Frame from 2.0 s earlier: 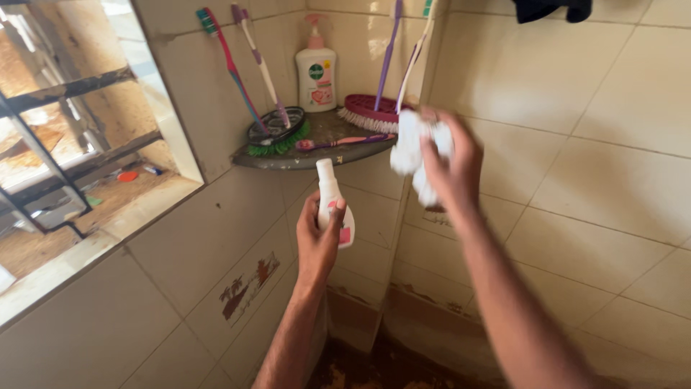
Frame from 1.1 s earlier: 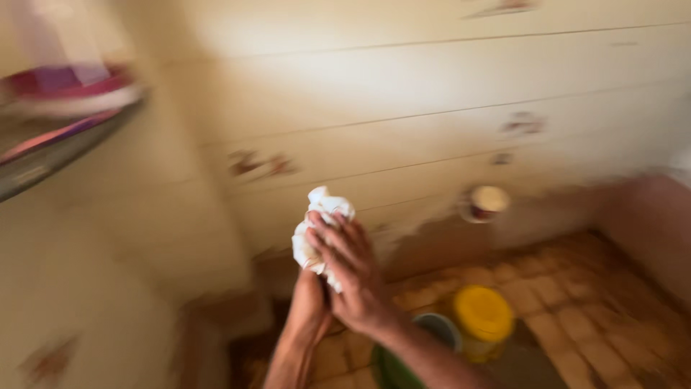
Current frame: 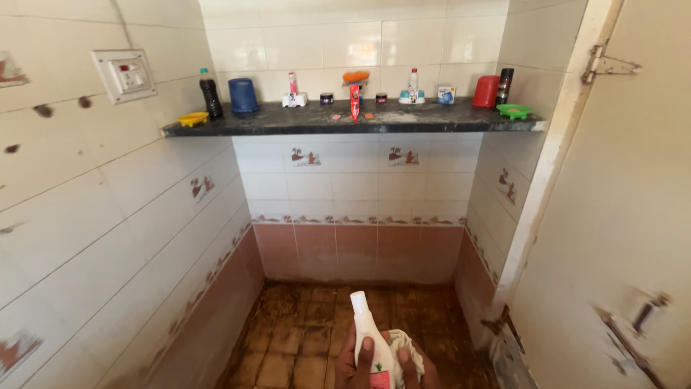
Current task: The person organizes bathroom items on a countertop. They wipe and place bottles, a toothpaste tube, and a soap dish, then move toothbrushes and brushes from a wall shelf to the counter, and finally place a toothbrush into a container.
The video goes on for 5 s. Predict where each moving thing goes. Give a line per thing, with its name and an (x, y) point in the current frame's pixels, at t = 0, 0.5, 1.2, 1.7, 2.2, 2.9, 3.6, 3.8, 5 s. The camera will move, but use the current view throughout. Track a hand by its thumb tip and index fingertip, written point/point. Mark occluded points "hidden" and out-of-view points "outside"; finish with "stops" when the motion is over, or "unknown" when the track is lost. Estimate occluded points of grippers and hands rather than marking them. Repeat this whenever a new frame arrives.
small white bottle with pink label: (370, 346) (340, 245) (341, 176) (313, 122) (264, 65) (223, 54) (220, 59) (219, 60) hidden
white cloth: (404, 354) (362, 247) (351, 181) (297, 120) (253, 106) (239, 121) (237, 119) (236, 118) (407, 154)
left hand: (366, 333)/(366, 316) (347, 254)/(346, 246) (339, 178)/(345, 177) (302, 119)/(308, 116) (251, 88)/(250, 81) (236, 101)/(230, 91) (235, 101)/(231, 92) (233, 101)/(230, 92) (400, 157)/(416, 163)
right hand: (387, 328)/(385, 308) (349, 234)/(352, 224) (349, 158)/(355, 151) (314, 134)/(316, 124) (265, 73)/(268, 64) (226, 58)/(226, 49) (224, 65)/(222, 55) (224, 65)/(223, 51) (420, 120)/(420, 128)

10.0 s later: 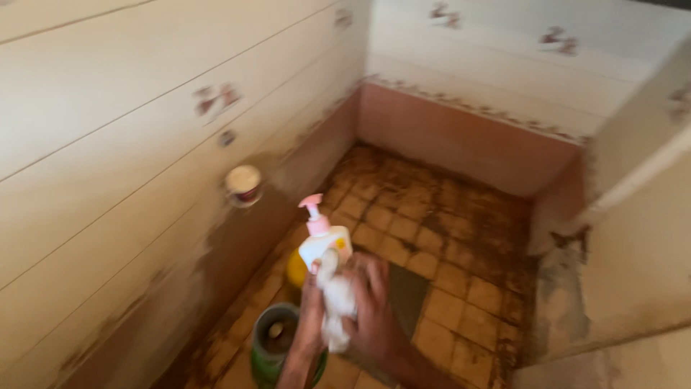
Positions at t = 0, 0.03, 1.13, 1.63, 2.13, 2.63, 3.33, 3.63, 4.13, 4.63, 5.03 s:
white cloth: (338, 300) (350, 301) (564, 150) (590, 61) outside outside outside outside outside outside (503, 39)
Dettol pump bottle: (324, 246) (337, 246) (517, 175) (590, 95) outside outside outside outside outside outside hidden
left hand: (314, 268)/(341, 259) (327, 262)/(353, 254) (532, 138)/(542, 148) (599, 66)/(604, 76) outside outside outside outside outside outside (501, 36)/(486, 34)
right hand: (347, 304)/(345, 268) (360, 304)/(354, 273) (557, 140)/(569, 130) (607, 77)/(626, 62) outside outside outside outside outside outside (504, 20)/(500, 20)

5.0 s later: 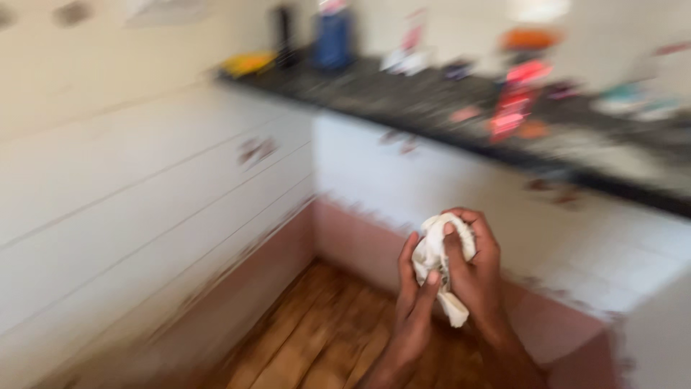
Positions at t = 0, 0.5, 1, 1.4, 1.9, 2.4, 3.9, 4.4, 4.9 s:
white cloth: (443, 259) outside outside outside outside outside hidden hidden hidden
left hand: (431, 268)/(419, 236) outside outside outside outside outside unknown
right hand: (447, 225)/(444, 218) outside outside outside outside outside unknown

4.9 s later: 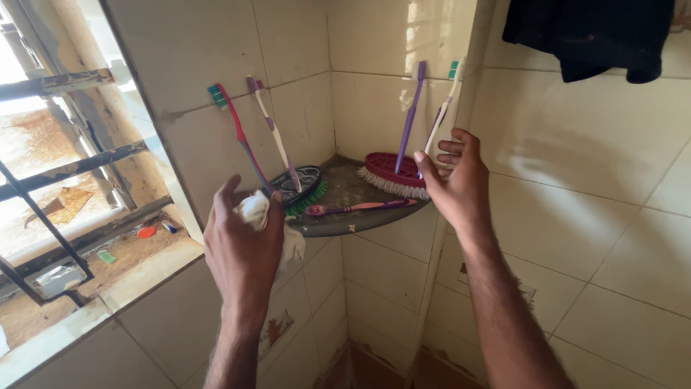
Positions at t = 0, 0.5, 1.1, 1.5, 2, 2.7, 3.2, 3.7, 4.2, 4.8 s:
white cloth: (270, 225) (279, 200) (333, 213) (357, 261) (334, 173) (344, 177) (342, 177) (319, 173) (296, 177) (299, 184)
red and blue toothbrush: (242, 138) (267, 128) (310, 110) (329, 177) (322, 95) (330, 121) (324, 111) (303, 100) (280, 95) (283, 107)
white toothbrush with purple bristles: (273, 132) (279, 134) (324, 103) (335, 170) (333, 98) (335, 124) (330, 114) (309, 104) (286, 97) (290, 109)
purple toothbrush: (410, 117) (336, 113) (327, 113) (336, 183) (351, 104) (332, 129) (326, 131) (324, 136) (317, 118) (296, 124)
white toothbrush with green bristles: (441, 117) (348, 111) (347, 116) (355, 186) (371, 113) (348, 140) (341, 138) (348, 134) (330, 141) (320, 137)
left hand: (277, 196)/(234, 178) (272, 169)/(265, 162) (321, 158)/(317, 156) (350, 209)/(349, 202) (333, 132)/(327, 132) (340, 149)/(324, 150) (332, 145)/(318, 142) (310, 137)/(300, 133) (287, 135)/(276, 129) (288, 145)/(277, 140)
right hand: (420, 157)/(454, 132) (341, 134)/(338, 123) (339, 149)/(336, 148) (359, 209)/(356, 201) (361, 122)/(354, 114) (337, 149)/(344, 150) (336, 146)/(350, 150) (342, 145)/(355, 148) (322, 153)/(338, 152) (319, 153)/(331, 145)

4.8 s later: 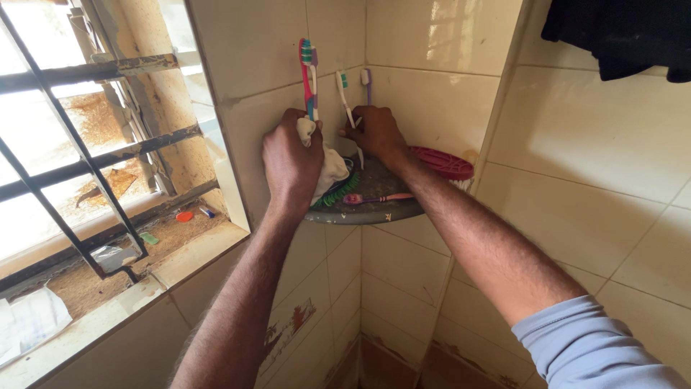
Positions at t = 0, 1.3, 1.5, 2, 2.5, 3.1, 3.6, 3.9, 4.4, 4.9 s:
white cloth: (328, 165) (328, 154) (304, 162) (283, 194) (377, 182) (376, 192) (376, 201) (375, 204) (376, 209) (380, 209)
red and blue toothbrush: (307, 84) (316, 66) (281, 66) (257, 90) (365, 94) (364, 102) (364, 112) (363, 114) (367, 114) (436, 116)
white toothbrush with purple bristles: (314, 86) (326, 68) (295, 69) (266, 97) (395, 101) (413, 122) (413, 122) (411, 122) (410, 114) (410, 114)
maroon scrub brush: (441, 168) (414, 166) (381, 139) (318, 166) (307, 169) stops
left hand: (318, 125)/(306, 119) (326, 108)/(314, 102) (297, 106)/(283, 101) (273, 143)/(259, 136) (378, 136)/(366, 134) (377, 141)/(361, 140) (379, 153)/(364, 152) (378, 154)/(363, 158) (382, 158)/(367, 159) (389, 161)/(381, 154)
right hand: (341, 133)/(353, 124) (405, 176)/(406, 141) (386, 164)/(374, 124) (337, 174)/(307, 155) (392, 117)/(389, 113) (403, 120)/(414, 116) (404, 122)/(415, 117) (402, 122)/(416, 112) (395, 128)/(390, 128) (430, 121)/(433, 119)

